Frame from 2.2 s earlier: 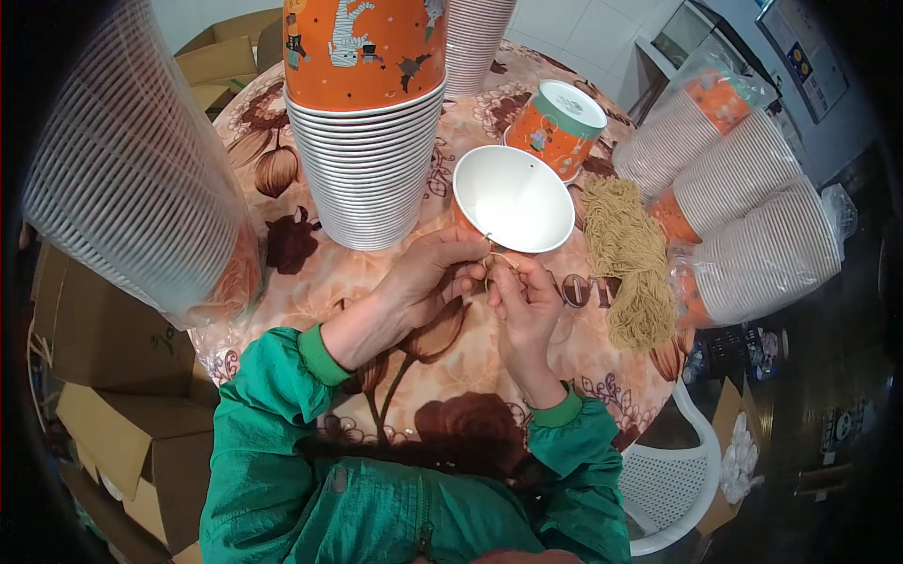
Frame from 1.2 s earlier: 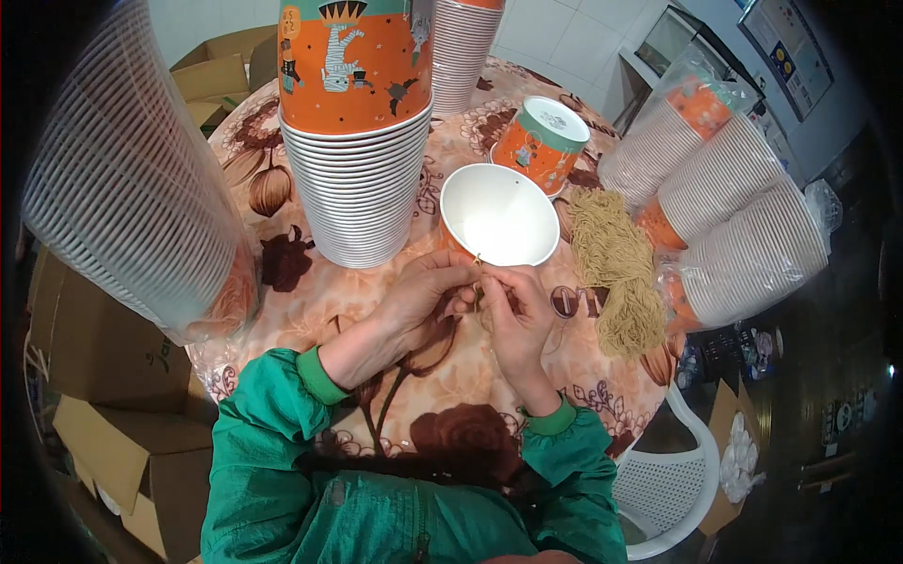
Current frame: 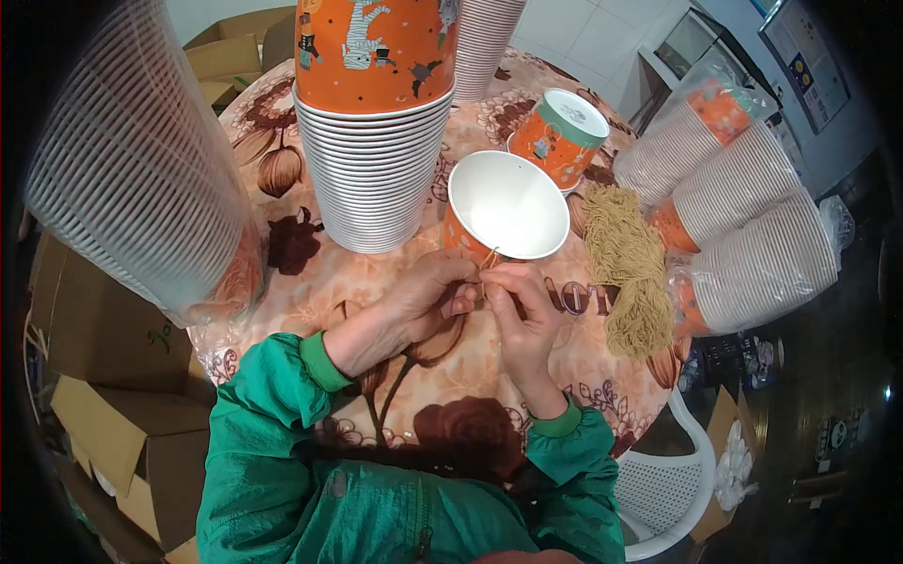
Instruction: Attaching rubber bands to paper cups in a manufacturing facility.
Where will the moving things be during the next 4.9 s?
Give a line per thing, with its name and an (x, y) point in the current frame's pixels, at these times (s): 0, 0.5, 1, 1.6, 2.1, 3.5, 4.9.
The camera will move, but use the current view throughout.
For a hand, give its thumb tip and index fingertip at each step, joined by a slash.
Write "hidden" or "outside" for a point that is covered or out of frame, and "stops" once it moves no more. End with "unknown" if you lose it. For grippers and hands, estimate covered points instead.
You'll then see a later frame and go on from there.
left hand: (480, 269)/(481, 267) (481, 271)/(488, 270) (487, 263)/(483, 264) (472, 265)/(468, 255) (476, 280)/(476, 267) (483, 268)/(488, 248) (489, 266)/(490, 268)
right hand: (497, 287)/(490, 277) (505, 280)/(510, 255) (504, 274)/(521, 244) (493, 265)/(493, 225) (494, 274)/(491, 230) (495, 282)/(504, 273) (501, 294)/(510, 277)

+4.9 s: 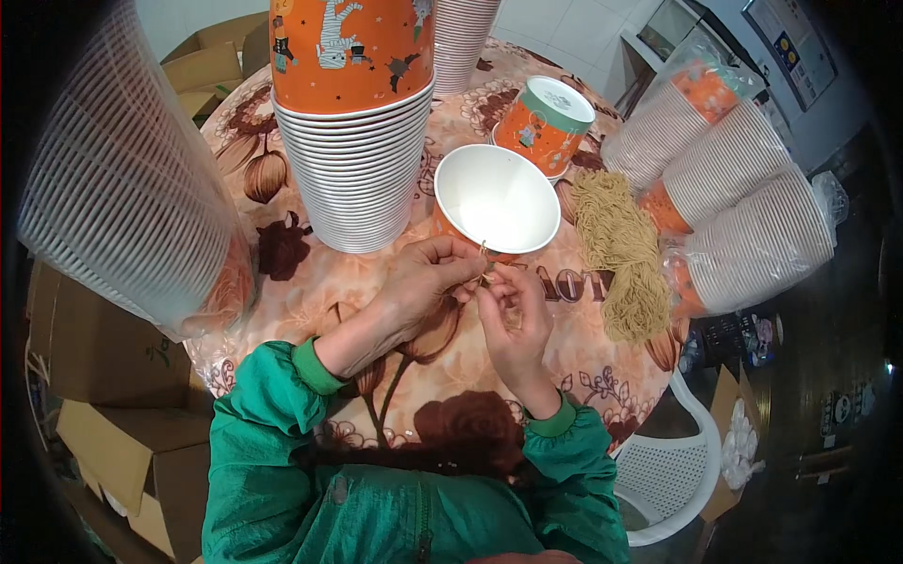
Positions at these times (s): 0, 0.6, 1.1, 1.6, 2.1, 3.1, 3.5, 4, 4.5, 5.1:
tan string: (484, 259) (485, 258) (483, 269) (479, 269) (487, 269) (487, 279) (490, 272) (489, 274) (490, 272) (487, 282)
left hand: (480, 258)/(481, 260) (480, 260)/(481, 261) (475, 256)/(474, 259) (474, 252)/(474, 255) (488, 269)/(488, 276) (484, 277)/(486, 279) stops
right hand: (494, 286)/(502, 268) (491, 279)/(490, 275) (492, 281)/(488, 281) (487, 287)/(483, 286) (495, 299)/(493, 295) (518, 285)/(491, 292) (489, 301)/(480, 294) (492, 300)/(479, 296) (491, 303)/(476, 301) (500, 301)/(478, 306)

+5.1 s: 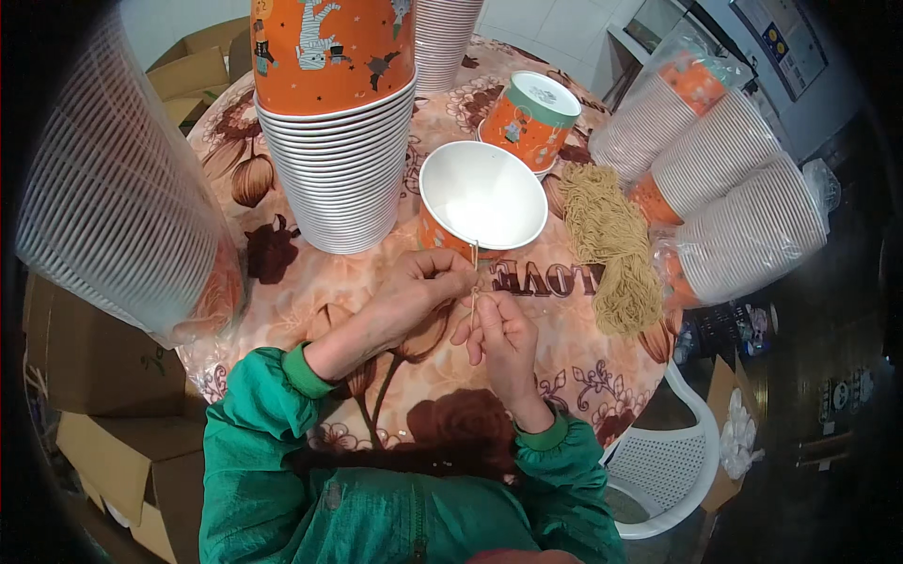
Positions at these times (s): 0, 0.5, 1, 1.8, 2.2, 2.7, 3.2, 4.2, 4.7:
left hand: (473, 273)/(476, 281) (474, 274)/(471, 279) (473, 266)/(474, 273) (480, 288)/(482, 293) stops
right hand: (487, 297)/(466, 302) (488, 296)/(467, 305) (486, 297)/(466, 307) (494, 302)/(472, 314) (497, 306)/(474, 316) (510, 304)/(474, 312) (504, 295)/(485, 302) (505, 301)/(476, 309) (501, 298)/(474, 309)

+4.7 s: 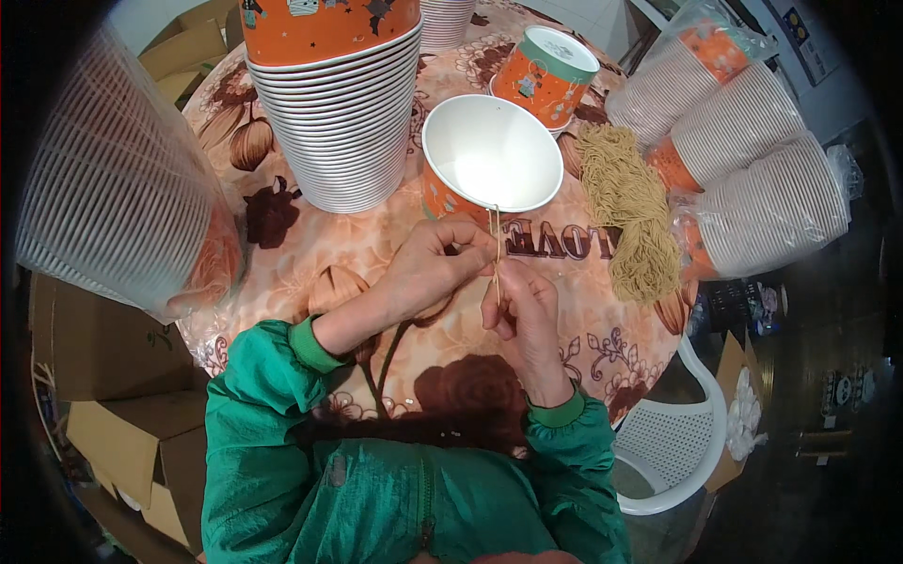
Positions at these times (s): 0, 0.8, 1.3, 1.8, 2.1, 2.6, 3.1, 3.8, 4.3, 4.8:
left hand: (494, 249)/(495, 256) (490, 243)/(487, 250) (496, 245)/(492, 252) (496, 247)/(491, 251) (496, 247)/(490, 252) (484, 242)/(477, 242) (483, 243)/(482, 236) (452, 275)/(457, 266) (473, 277)/(476, 275) (476, 270)/(474, 271)
right hand: (514, 259)/(485, 270) (505, 264)/(481, 276) (503, 268)/(480, 274) (484, 280)/(485, 288) (480, 286)/(484, 295) (480, 287)/(484, 295) (484, 288)/(486, 292) (465, 301)/(453, 300) (467, 306)/(448, 311) (473, 307)/(452, 309)

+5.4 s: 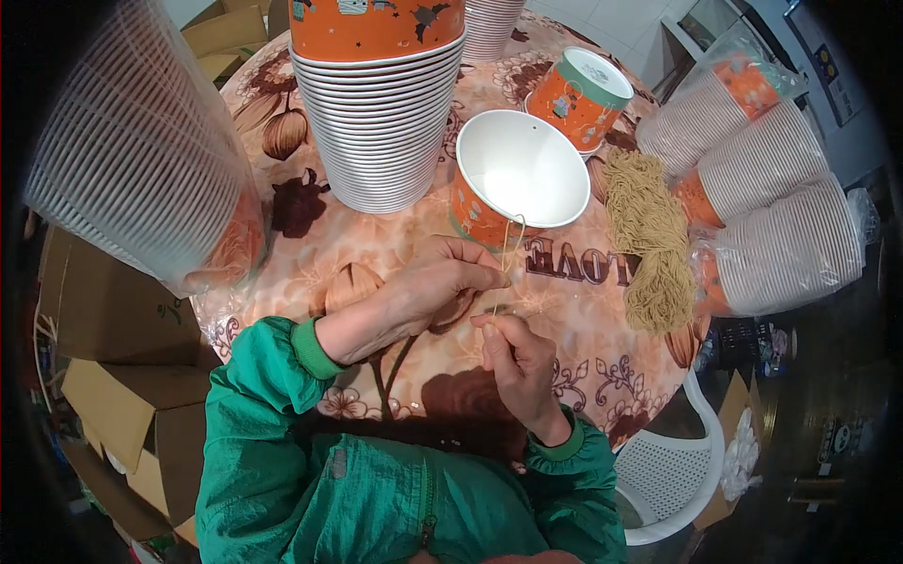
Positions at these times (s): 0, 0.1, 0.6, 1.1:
tan string: (505, 264) (502, 263) (482, 285) (479, 280)
left hand: (500, 275)/(499, 280) (497, 270)/(498, 272) (501, 242)/(503, 244) (502, 228)/(500, 230)
right hand: (492, 327)/(479, 320) (487, 331)/(475, 322) (461, 365)/(453, 361) (460, 369)/(459, 366)

